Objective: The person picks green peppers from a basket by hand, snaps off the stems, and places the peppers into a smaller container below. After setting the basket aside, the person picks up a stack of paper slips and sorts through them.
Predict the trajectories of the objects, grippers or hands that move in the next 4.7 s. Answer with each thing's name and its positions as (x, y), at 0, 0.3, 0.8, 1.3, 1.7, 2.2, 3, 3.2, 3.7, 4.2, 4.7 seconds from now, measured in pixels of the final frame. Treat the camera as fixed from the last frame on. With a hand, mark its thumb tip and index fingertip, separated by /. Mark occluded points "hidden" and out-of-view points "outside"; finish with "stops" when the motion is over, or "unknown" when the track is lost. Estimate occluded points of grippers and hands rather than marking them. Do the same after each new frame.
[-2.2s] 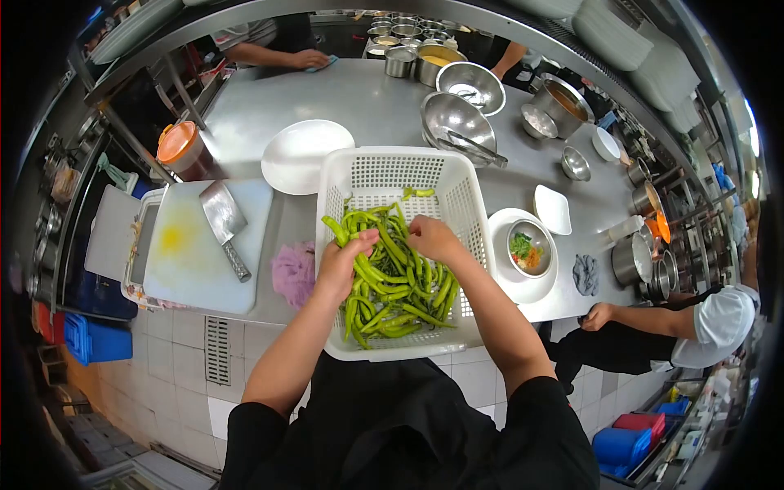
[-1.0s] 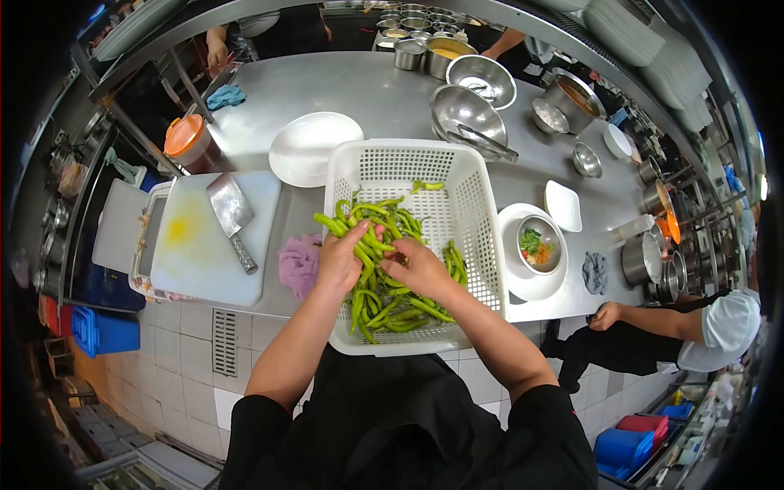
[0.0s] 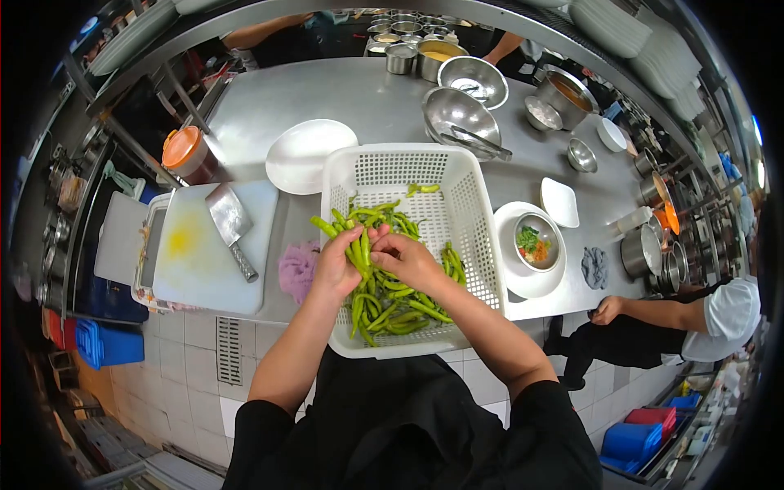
bunch of green peppers: (350, 243) (350, 244) (352, 242) (377, 246) (379, 255) (366, 245) (368, 247) (364, 248) (368, 246) (378, 255) (359, 242)
short green pepper: (425, 189) (425, 189) (414, 191) (388, 232) hidden hidden hidden hidden hidden hidden hidden
left hand: (355, 224)/(367, 227) (358, 227)/(363, 225) (366, 231)/(366, 215) (396, 248)/(387, 235) (390, 256)/(386, 242) (384, 238)/(380, 231) (390, 248)/(392, 244) (382, 240)/(383, 240) (388, 244)/(383, 234) (401, 262)/(393, 242) (379, 238)/(371, 223)
right hand: (372, 255)/(376, 252) (385, 260)/(390, 259) (421, 197)/(423, 189) (393, 227)/(399, 231) (401, 229)/(405, 240) (430, 266)/(438, 264) (395, 274)/(395, 269) (414, 267)/(412, 261) (417, 249)/(426, 247) (400, 233)/(407, 242) (417, 242)/(424, 238)

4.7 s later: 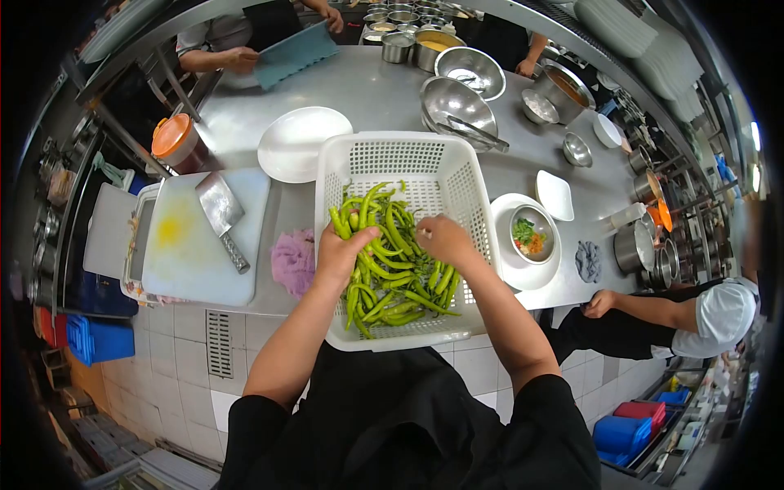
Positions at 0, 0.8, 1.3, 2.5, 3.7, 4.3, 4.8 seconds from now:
bunch of green peppers: (355, 232) (363, 226) (368, 231) (368, 228) (364, 236) (357, 230) (300, 228)
left hand: (377, 227)/(367, 212) (381, 224)/(376, 219) (377, 226)/(380, 223) (380, 227)/(379, 218) (381, 233)/(384, 217) (357, 217)/(370, 213) (295, 213)/(308, 199)
right hand: (414, 232)/(420, 228) (394, 249)/(400, 246) (401, 260)/(402, 256) (434, 244)/(440, 236) (398, 205)/(411, 210) (388, 254)/(392, 251) (424, 220)/(426, 205)

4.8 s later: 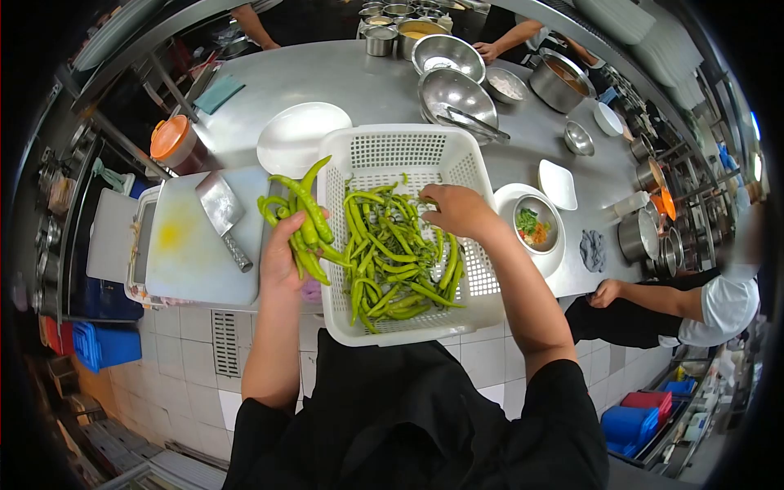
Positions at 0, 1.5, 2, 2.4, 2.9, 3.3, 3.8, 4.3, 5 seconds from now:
bunch of green peppers: (301, 224) (240, 285) (286, 372) (360, 363) hidden hidden hidden hidden hidden
small white plastic container: hidden hidden (336, 333) (336, 333) (375, 332) (401, 330) (394, 317) (397, 337) (400, 319)
couple of small green peppers: hidden hidden (389, 203) (466, 325) (456, 395) (440, 386) (442, 384) (452, 385) (447, 373)
left hand: (296, 209)/(308, 194) (233, 280)/(249, 260) (283, 367)/(290, 355) (360, 348)/(362, 348) (387, 280)/(379, 273) (389, 293)/(380, 285) (372, 315)/(374, 314) (380, 366)/(383, 360) (380, 342)/(383, 342)
right hand: (426, 213)/(428, 197) (381, 218)/(387, 210) (384, 208)/(397, 195) (463, 320)/(457, 314) (453, 390)/(453, 391) (435, 386)/(436, 385) (438, 383)/(439, 383) (447, 385)/(448, 384) (442, 370)/(443, 371)

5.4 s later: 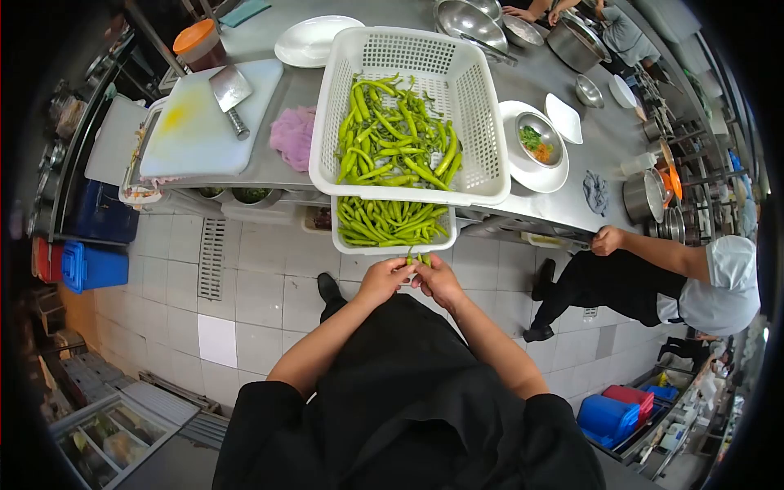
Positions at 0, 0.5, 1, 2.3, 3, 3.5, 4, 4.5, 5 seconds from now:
couple of small green peppers: (419, 261) (414, 262) (448, 255) hidden hidden hidden hidden hidden hidden
bunch of green peppers: hidden hidden hidden hidden hidden hidden (406, 91) (418, 105) (422, 113)
left hand: (412, 264)/(412, 262) (403, 273)/(401, 260) (387, 268)/(383, 258) (429, 202)/(427, 191) (437, 260)/(436, 255) (392, 67)/(392, 58) (403, 87)/(402, 91) (418, 107)/(425, 99) (418, 115)/(432, 108)
right hand: (414, 260)/(412, 261) (407, 257)/(413, 262) (443, 242)/(443, 246) (443, 201)/(443, 195) (467, 267)/(468, 260) (486, 170)/(485, 162) (462, 161)/(465, 157) (434, 98)/(441, 110) (451, 87)/(448, 89)

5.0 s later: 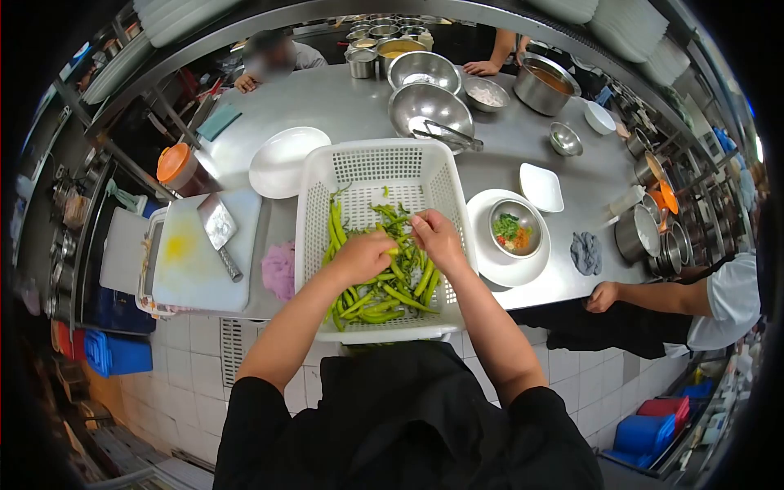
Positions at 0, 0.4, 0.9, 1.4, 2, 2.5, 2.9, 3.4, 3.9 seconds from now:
bunch of green peppers: (388, 251) (385, 252) (380, 250) (387, 257) (379, 241) (363, 219) (335, 209) (354, 212) (340, 212)
left hand: (385, 254)/(397, 243) (387, 257)/(392, 244) (391, 260)/(388, 247) (388, 266)/(381, 253) (384, 246)/(380, 233) (373, 224)/(378, 215) (350, 199)/(349, 199) (370, 216)/(365, 209) (357, 202)/(359, 206)
right hand: (411, 219)/(409, 219) (422, 236)/(422, 227) (404, 249)/(405, 254) (421, 234)/(416, 220) (394, 254)/(399, 249) (399, 229)/(401, 235) (405, 211)/(410, 205) (385, 206)/(387, 202) (396, 236)/(405, 230)

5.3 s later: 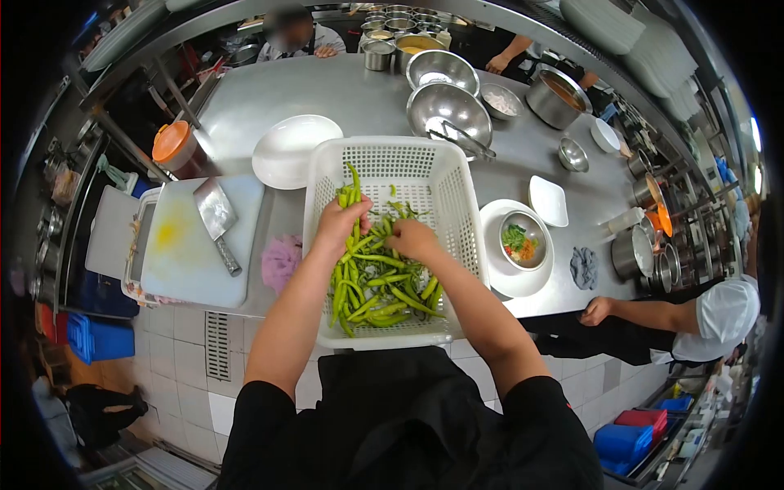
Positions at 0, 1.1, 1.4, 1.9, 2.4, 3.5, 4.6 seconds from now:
left hand: (368, 197)/(366, 196) (366, 197)/(369, 199) (365, 196)/(368, 198) (373, 198)/(373, 199) (376, 201)/(374, 195) (363, 202)/(350, 183) (362, 203)/(353, 187)
right hand: (390, 234)/(398, 230) (394, 223)/(388, 219) (395, 231)/(388, 224) (394, 236)/(387, 230) (380, 217)/(386, 211) (402, 229)/(400, 220) (380, 226)/(384, 219)

